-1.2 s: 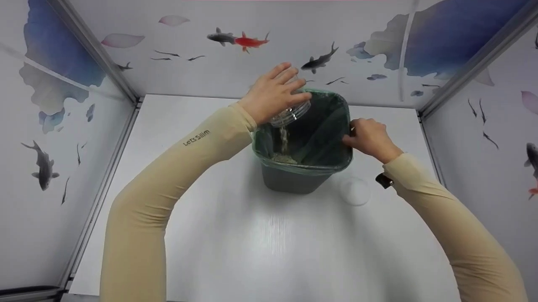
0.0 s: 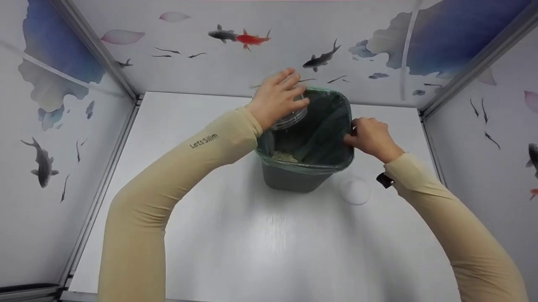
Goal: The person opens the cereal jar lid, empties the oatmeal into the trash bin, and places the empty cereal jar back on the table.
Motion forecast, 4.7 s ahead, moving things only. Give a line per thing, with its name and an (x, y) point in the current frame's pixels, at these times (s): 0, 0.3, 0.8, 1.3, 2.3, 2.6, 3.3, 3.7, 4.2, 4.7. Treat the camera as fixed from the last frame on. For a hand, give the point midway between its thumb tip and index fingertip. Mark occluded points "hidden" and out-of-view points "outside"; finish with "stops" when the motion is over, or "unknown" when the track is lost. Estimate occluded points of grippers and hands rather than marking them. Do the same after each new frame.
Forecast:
clear plastic cereal jar: (282, 102) (281, 100) (279, 106) (280, 97) (273, 103) (263, 99) (273, 103) (276, 108) (285, 105) (284, 97)
left hand: (298, 100) (298, 102) (297, 110) (295, 99) (286, 106) (275, 100) (286, 103) (296, 106) (299, 116) (306, 106)

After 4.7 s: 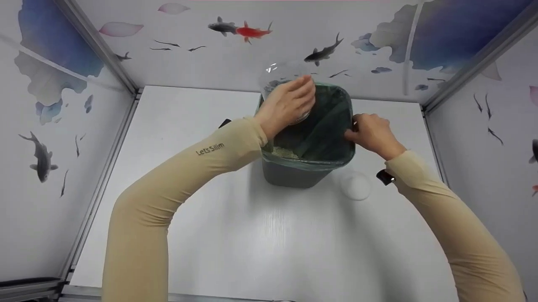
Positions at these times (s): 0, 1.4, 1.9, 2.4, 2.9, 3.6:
clear plastic cereal jar: (286, 92) (238, 91) (214, 119) (222, 159) (241, 183) (282, 204)
left hand: (308, 101) (235, 97) (215, 127) (223, 164) (241, 186) (280, 206)
right hand: (355, 134) (354, 131) (351, 130) (362, 129) (368, 142) (368, 148)

